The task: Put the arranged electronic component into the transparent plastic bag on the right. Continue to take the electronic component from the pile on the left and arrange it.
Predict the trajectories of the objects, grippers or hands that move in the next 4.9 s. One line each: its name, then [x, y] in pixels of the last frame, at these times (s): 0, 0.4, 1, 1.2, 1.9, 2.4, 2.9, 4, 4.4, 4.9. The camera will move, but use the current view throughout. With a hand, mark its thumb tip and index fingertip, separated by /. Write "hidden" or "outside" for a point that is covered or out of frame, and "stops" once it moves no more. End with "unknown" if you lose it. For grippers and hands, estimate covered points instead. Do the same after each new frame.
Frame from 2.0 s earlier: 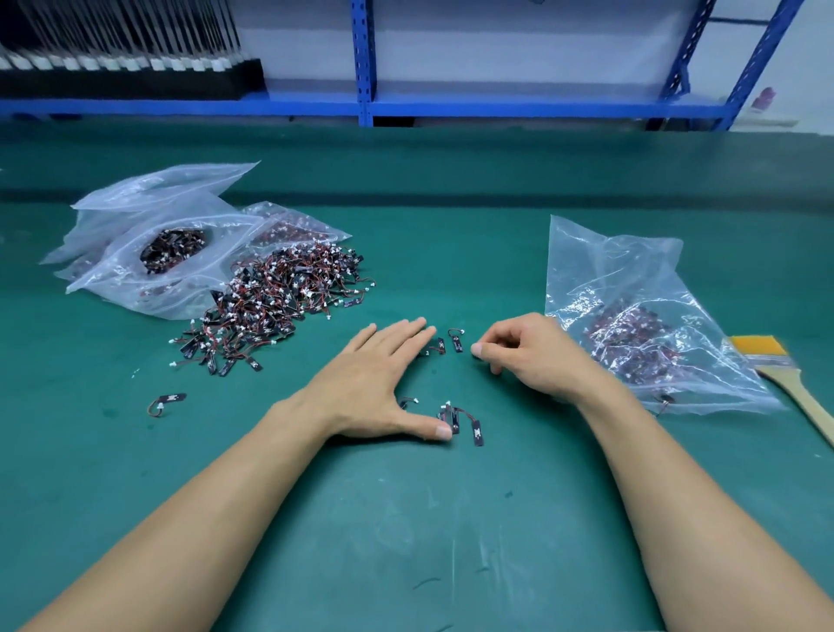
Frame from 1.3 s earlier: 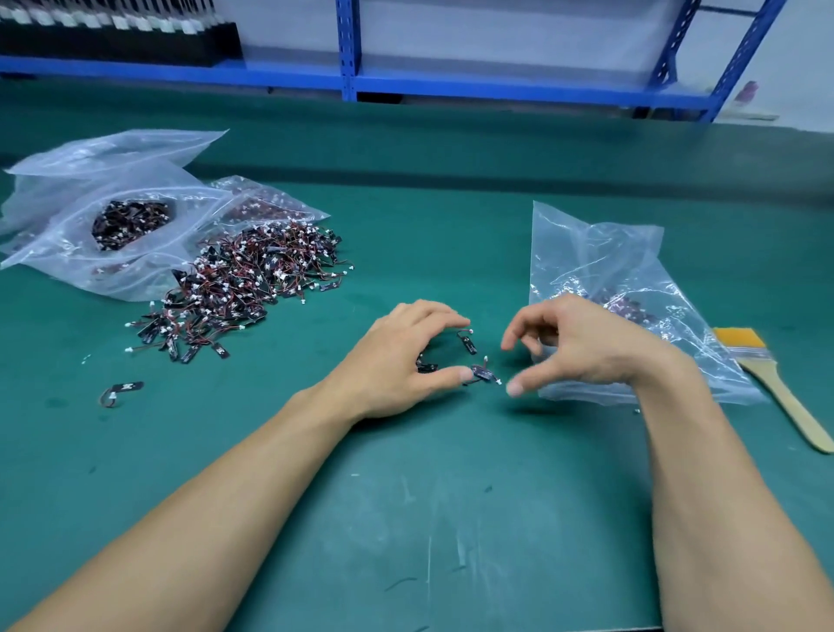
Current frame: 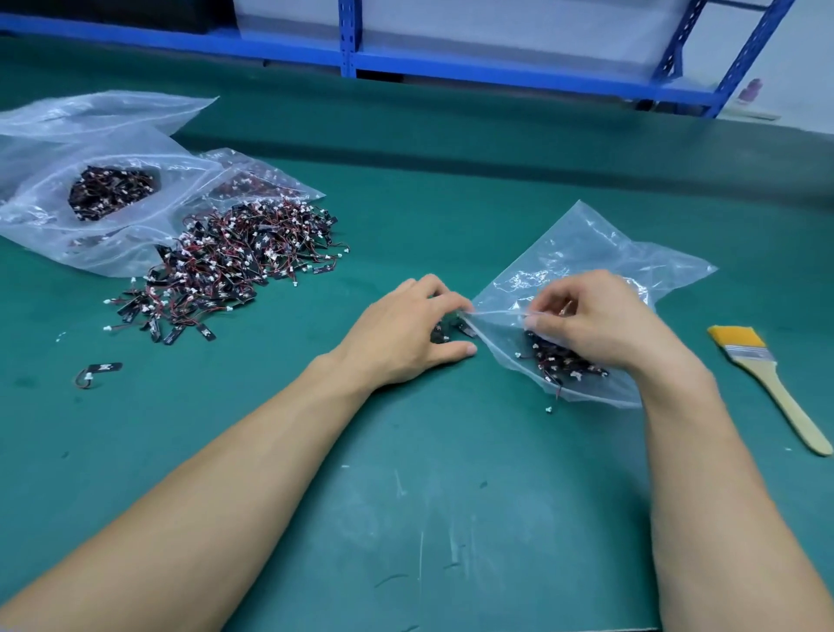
transparent plastic bag of components: [586, 300] [578, 298] [588, 299] [588, 300] [589, 297] [590, 293] [594, 292] [578, 287] [595, 294] [631, 321]
bunch of small wired components: [451, 331] [438, 337] [418, 348] [424, 354] [519, 320] [534, 346] hidden hidden hidden hidden
left hand: [477, 347]/[474, 308] [468, 328]/[455, 324] [449, 393]/[438, 301] [445, 365]/[436, 341] [529, 326]/[534, 318] [523, 340]/[539, 317] [542, 390]/[536, 345] [384, 323]/[385, 307] [359, 300]/[334, 266] [399, 369]/[414, 338]
right hand: [525, 319]/[533, 324] [537, 289]/[541, 300] [520, 297]/[523, 304] [525, 295]/[528, 304] [528, 273]/[529, 287] [525, 275]/[522, 283] [520, 276]/[523, 292] [492, 306]/[529, 336] [467, 315]/[486, 300] [497, 318]/[521, 317]

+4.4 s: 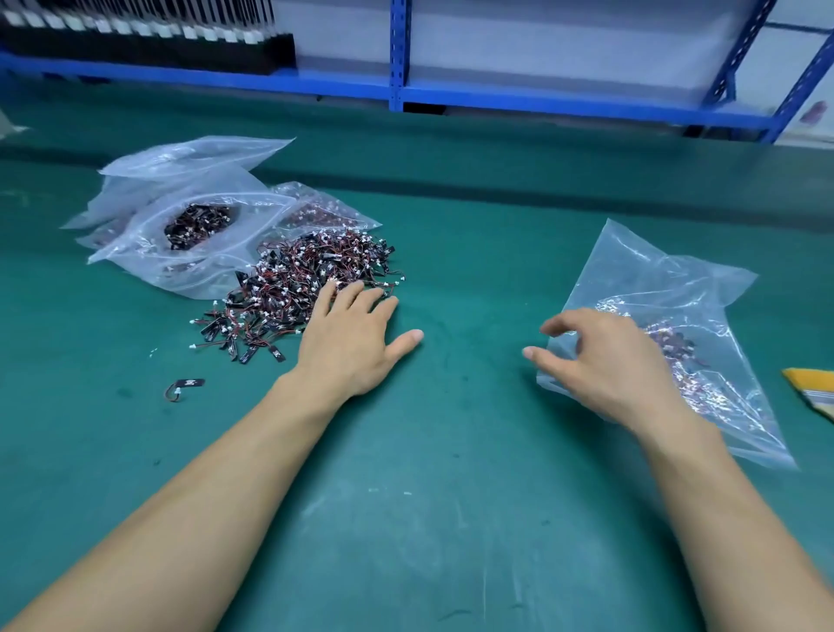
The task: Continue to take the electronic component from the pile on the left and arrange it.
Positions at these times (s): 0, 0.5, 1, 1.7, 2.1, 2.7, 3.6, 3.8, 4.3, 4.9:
transparent plastic bag of components: [671, 336] [711, 367] stops
small black wired component: hidden hidden hidden [425, 359] [417, 348] [424, 338] [447, 353] [449, 355] [420, 347] [409, 367]
small black wired component: hidden hidden hidden hidden [426, 373] [436, 355] [456, 347] [457, 355] [480, 361] [440, 398]
small black wired component: hidden [461, 352] [472, 365] [479, 367] [482, 369] [480, 366] hidden hidden hidden hidden
left hand: [419, 328]/[393, 293] [459, 398]/[473, 368] [410, 365]/[452, 346] [429, 368]/[430, 356] [401, 347]/[430, 334] [416, 341]/[427, 334] [442, 358]/[441, 340] [447, 358]/[442, 339] [416, 352]/[419, 348] [384, 318]/[386, 310]
right hand: [525, 347]/[543, 333] [554, 351]/[578, 350] [481, 384]/[464, 355] [481, 390]/[493, 384] [477, 388]/[492, 372] [478, 381]/[488, 370] [455, 377]/[464, 357] [454, 364]/[455, 360] [479, 345]/[480, 356] [471, 370]/[465, 361]

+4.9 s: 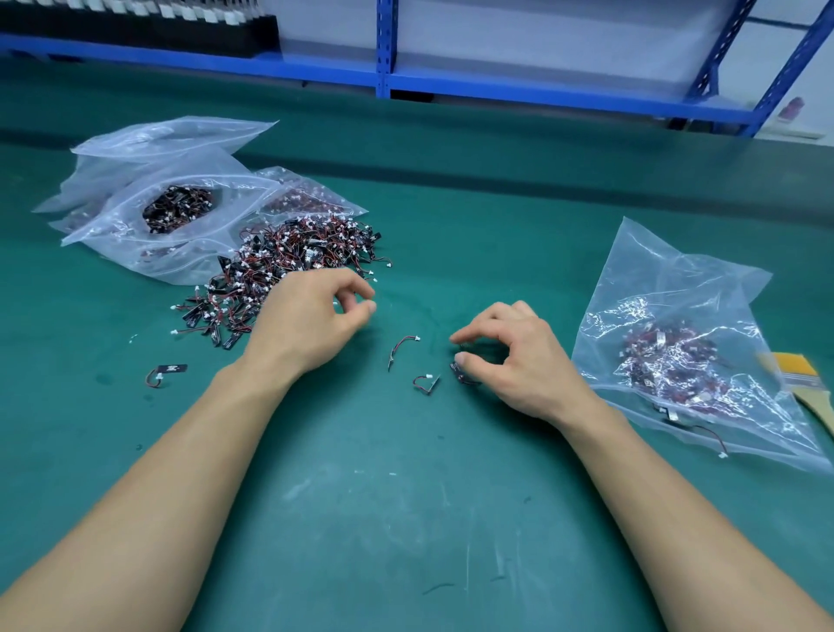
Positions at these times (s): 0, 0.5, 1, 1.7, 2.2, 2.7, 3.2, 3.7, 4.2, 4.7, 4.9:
small black wired component: [459, 373] [474, 381] [476, 380] [476, 380] [476, 380] [476, 380] [476, 380] [476, 380] [476, 380] [474, 370] [469, 360]
small black wired component: hidden hidden hidden hidden hidden hidden hidden hidden [491, 377] [483, 367] [477, 358]
small black wired component: hidden [353, 293] [363, 322] [376, 329] [374, 309] [387, 326] stops
small black wired component: hidden hidden hidden hidden hidden [384, 289] [381, 293] [426, 350] [375, 373] [370, 422] [370, 422]
left hand: [369, 303]/[372, 296] [344, 305]/[347, 300] [352, 355]/[354, 354] [369, 325]/[368, 322] [360, 297]/[365, 290] [370, 284]/[387, 279] [379, 303]/[385, 286] [418, 362]/[427, 342] [369, 385]/[376, 361] [382, 365]/[386, 342] [401, 370]/[403, 355]
right hand: [456, 355]/[451, 346] [469, 363]/[473, 372] [467, 360]/[479, 372] [466, 357]/[478, 369] [465, 356]/[469, 366] [471, 352]/[468, 358] [470, 350]/[469, 355] [434, 354]/[438, 355] [476, 345]/[469, 341] [467, 381]/[465, 363] [464, 369]/[461, 355]

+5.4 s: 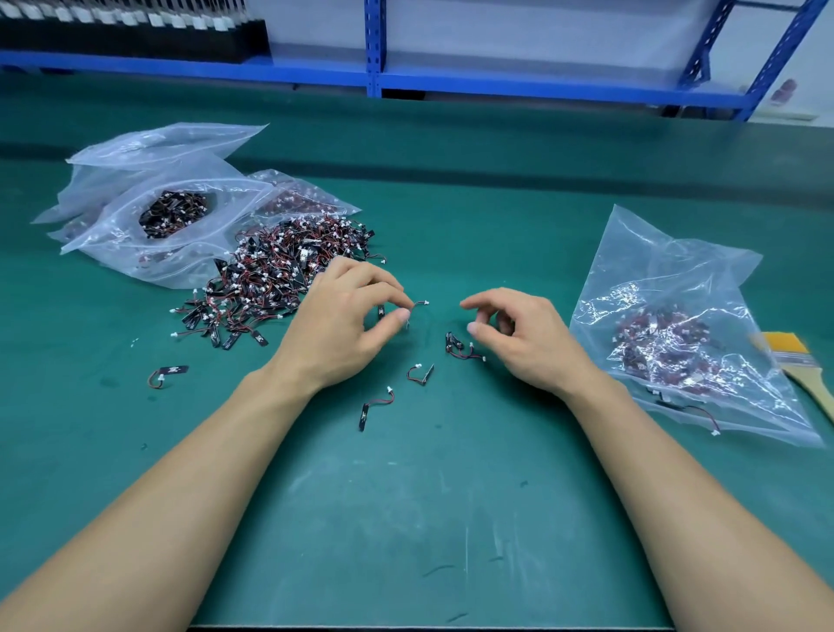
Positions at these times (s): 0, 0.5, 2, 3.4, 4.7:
small black wired component: [422, 374] [425, 345] [427, 332] stops
left hand: [411, 312]/[408, 308] [432, 340]/[422, 340] [364, 273]/[366, 273] [432, 404]/[436, 380] [341, 241]/[346, 230]
right hand: [471, 328]/[462, 311] [464, 346]/[455, 335] [470, 330]/[465, 329] [470, 327]/[466, 328] [476, 320]/[469, 316]

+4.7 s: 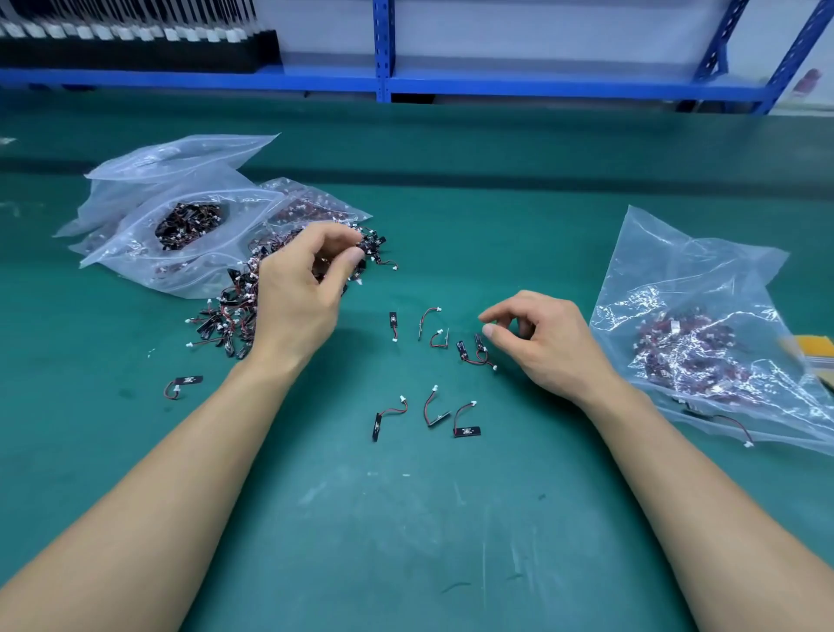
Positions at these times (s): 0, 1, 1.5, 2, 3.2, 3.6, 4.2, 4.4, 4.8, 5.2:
small black wired component: [354, 250] [522, 427] stops
small black wired component: hidden hidden hidden hidden [361, 386] [359, 386] [370, 380] [355, 381] [350, 408] [350, 408]
small black wired component: hidden hidden hidden hidden [362, 353] [348, 368] [359, 350] [361, 348] [350, 336] [313, 302]
left hand: [352, 250]/[357, 239] [337, 301]/[353, 277] [334, 287]/[337, 284] [356, 317]/[368, 313] [365, 350]/[359, 355] [328, 361]/[358, 345] [351, 353]/[362, 344] [349, 353]/[363, 344] [339, 346]/[358, 340] [344, 318]/[340, 293]

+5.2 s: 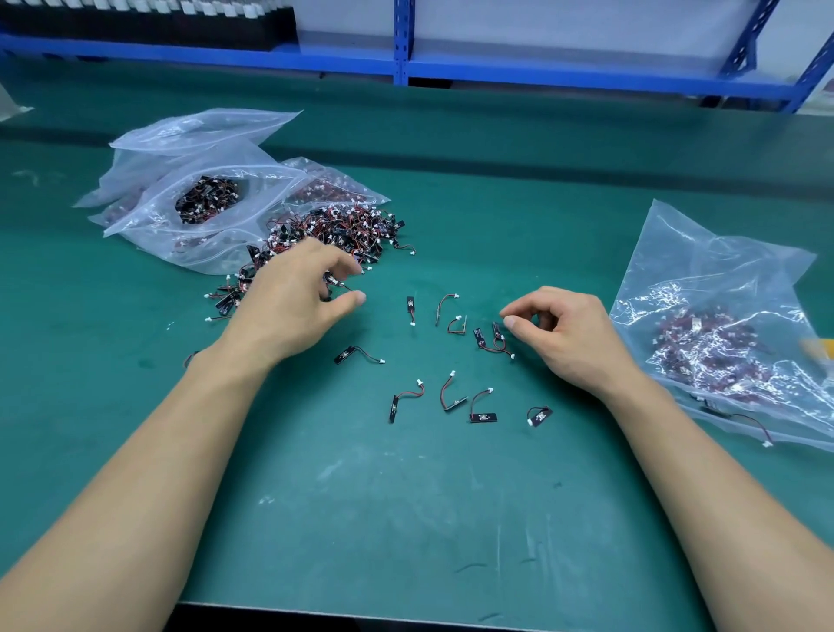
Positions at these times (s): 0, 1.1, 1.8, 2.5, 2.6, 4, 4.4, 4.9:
left hand: [363, 300]/[360, 274] [409, 326]/[428, 294] [411, 330]/[431, 315] [388, 308]/[411, 293] [383, 306]/[408, 293] [372, 305]/[392, 284] stops
right hand: [509, 319]/[503, 322] [507, 319]/[503, 319] [513, 315]/[503, 312] [526, 330]/[482, 303] [533, 327]/[493, 300] [527, 318]/[507, 307] stops

